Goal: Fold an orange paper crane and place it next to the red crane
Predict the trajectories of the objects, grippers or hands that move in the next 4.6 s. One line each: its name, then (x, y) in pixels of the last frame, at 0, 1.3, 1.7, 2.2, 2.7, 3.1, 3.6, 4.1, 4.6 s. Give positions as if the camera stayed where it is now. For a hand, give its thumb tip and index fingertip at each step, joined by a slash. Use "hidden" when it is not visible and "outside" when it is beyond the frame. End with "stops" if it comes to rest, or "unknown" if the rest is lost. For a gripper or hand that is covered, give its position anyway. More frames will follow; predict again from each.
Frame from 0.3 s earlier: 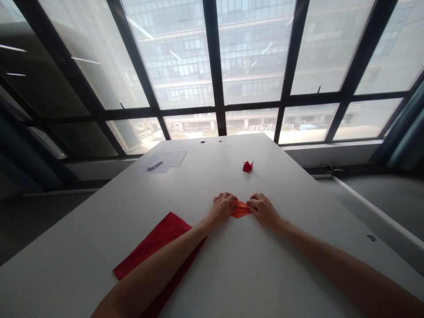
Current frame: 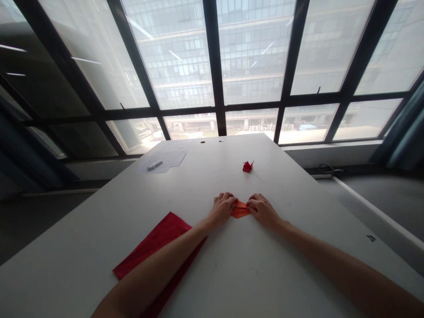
orange paper crane: (241, 209) (242, 202) (242, 202) (239, 200) (239, 199) (244, 204) (244, 206) stops
left hand: (235, 205)/(239, 202) (239, 207)/(242, 207) (236, 203)/(242, 202) (244, 212)/(249, 201) (243, 212)/(246, 198) (245, 214)/(252, 205) (241, 207)/(242, 208) (241, 208)/(242, 197) (242, 209)/(247, 208)
right hand: (249, 207)/(246, 208) (250, 206)/(247, 208) (252, 203)/(247, 205) (248, 207)/(244, 205) (245, 217)/(242, 200) (252, 200)/(250, 199) (251, 204)/(249, 204) (251, 203)/(250, 205) (253, 206)/(250, 208)

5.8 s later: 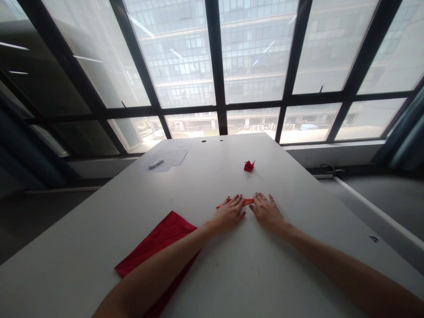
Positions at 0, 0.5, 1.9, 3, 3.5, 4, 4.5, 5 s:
left hand: (246, 213)/(247, 199) (246, 211)/(240, 196) (237, 206)/(244, 204) (241, 206)/(247, 196) (244, 205)/(245, 195) (245, 203)/(245, 194) (244, 205)/(239, 191) (246, 208)/(240, 205)
right hand: (251, 205)/(253, 196) (245, 214)/(243, 198) (251, 206)/(244, 206) (254, 195)/(254, 195) (253, 195)/(255, 196) (249, 199)/(251, 199) (249, 198)/(253, 191) (252, 194)/(257, 192)

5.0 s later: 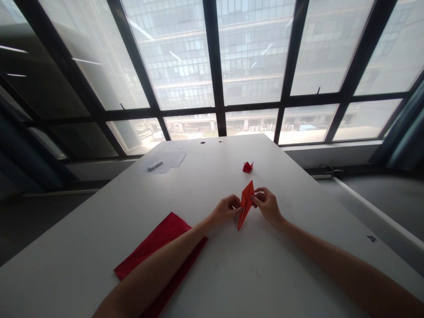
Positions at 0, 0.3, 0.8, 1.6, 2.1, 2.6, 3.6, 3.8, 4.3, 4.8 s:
left hand: (245, 209)/(240, 206) (245, 212)/(242, 207) (241, 208)/(238, 207) (241, 205)/(241, 202) (242, 207)/(242, 198) (239, 204)/(239, 205) (239, 202)/(241, 199) (239, 200)/(237, 193) (243, 202)/(238, 200) (243, 201)/(243, 197)

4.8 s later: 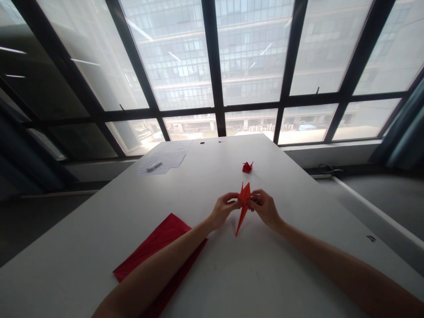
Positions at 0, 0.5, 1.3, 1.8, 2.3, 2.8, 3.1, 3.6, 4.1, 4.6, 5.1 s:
orange paper crane: (244, 200) (243, 200) (242, 203) (242, 205) (236, 197) (234, 195) (233, 194) (231, 194) (234, 196) (235, 197) (239, 202)
left hand: (243, 202)/(242, 197) (242, 201)/(244, 196) (239, 198)/(241, 199) (239, 197)/(245, 199) (237, 197)/(236, 195) (240, 200)/(236, 196) (238, 199)/(236, 195) (236, 197)/(234, 194) (240, 201)/(240, 198) (242, 204)/(244, 202) (245, 210)/(247, 210)
right hand: (248, 200)/(251, 197) (246, 202)/(250, 199) (245, 205)/(249, 202) (245, 206)/(248, 202) (244, 205)/(247, 203) (244, 206)/(246, 205) (243, 209)/(243, 207) (249, 210)/(239, 205) (247, 204)/(243, 205) (248, 203)/(243, 201) (247, 205)/(247, 208)

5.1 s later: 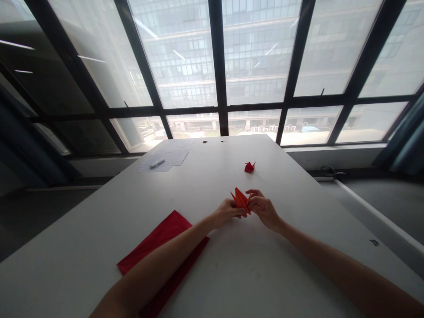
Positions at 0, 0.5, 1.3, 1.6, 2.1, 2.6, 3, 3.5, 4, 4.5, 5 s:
left hand: (247, 210)/(249, 210) (248, 209)/(246, 212) (250, 214)/(250, 212) (250, 215)/(251, 214) (246, 201)/(242, 197) (244, 202)/(241, 196) (247, 204)/(248, 203) (244, 201)/(246, 204) (245, 201)/(246, 201) (240, 197)/(239, 193) (242, 200)/(237, 200)

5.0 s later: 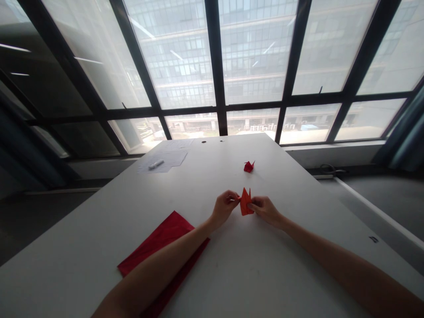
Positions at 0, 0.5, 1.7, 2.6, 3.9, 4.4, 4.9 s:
right hand: (247, 204)/(247, 207) (248, 203)/(246, 204) (248, 205)/(245, 207) (249, 202)/(249, 192) (249, 202)/(248, 203) (251, 200)/(250, 201) (249, 203)/(246, 204)

